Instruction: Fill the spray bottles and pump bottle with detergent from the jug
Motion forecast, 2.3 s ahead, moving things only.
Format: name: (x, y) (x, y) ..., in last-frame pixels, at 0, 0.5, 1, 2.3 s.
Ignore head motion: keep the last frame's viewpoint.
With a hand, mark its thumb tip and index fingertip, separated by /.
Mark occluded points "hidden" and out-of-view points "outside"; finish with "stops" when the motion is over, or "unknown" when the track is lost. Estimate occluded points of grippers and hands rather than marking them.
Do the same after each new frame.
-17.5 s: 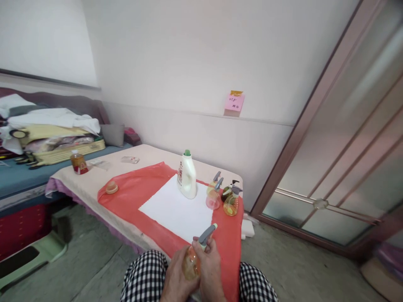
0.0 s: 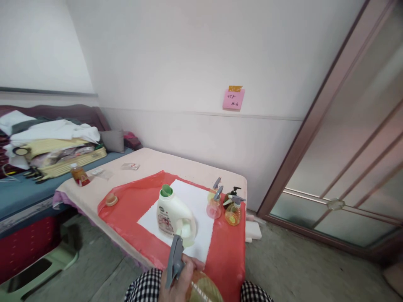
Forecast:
amber-yellow spray bottle: hidden hidden (213, 246) (180, 185)
grey trigger spray head: hidden hidden (114, 243) (154, 242)

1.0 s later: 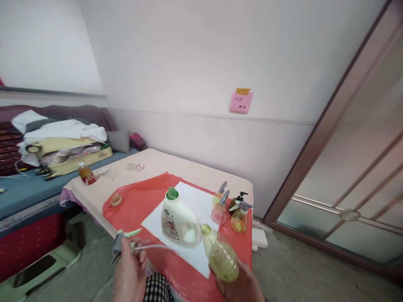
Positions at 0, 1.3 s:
amber-yellow spray bottle: (220, 255) (188, 189)
grey trigger spray head: (120, 246) (158, 247)
left hand: (131, 234)/(141, 239) (166, 252)/(165, 249)
right hand: (232, 250)/(222, 244) (190, 193)/(191, 175)

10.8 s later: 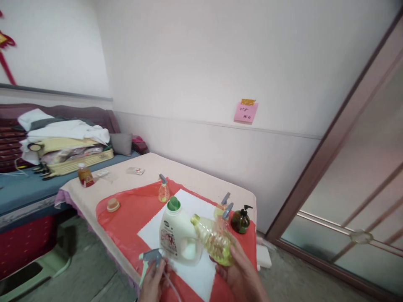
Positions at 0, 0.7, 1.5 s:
yellow spray bottle: (214, 240) (192, 197) (177, 187)
grey trigger spray head: (152, 256) (160, 258) (161, 258)
left hand: (165, 257)/(167, 259) (170, 262)/(175, 266) (171, 264)/(176, 268)
right hand: (229, 243)/(224, 230) (194, 201)/(198, 183) (173, 190)/(180, 175)

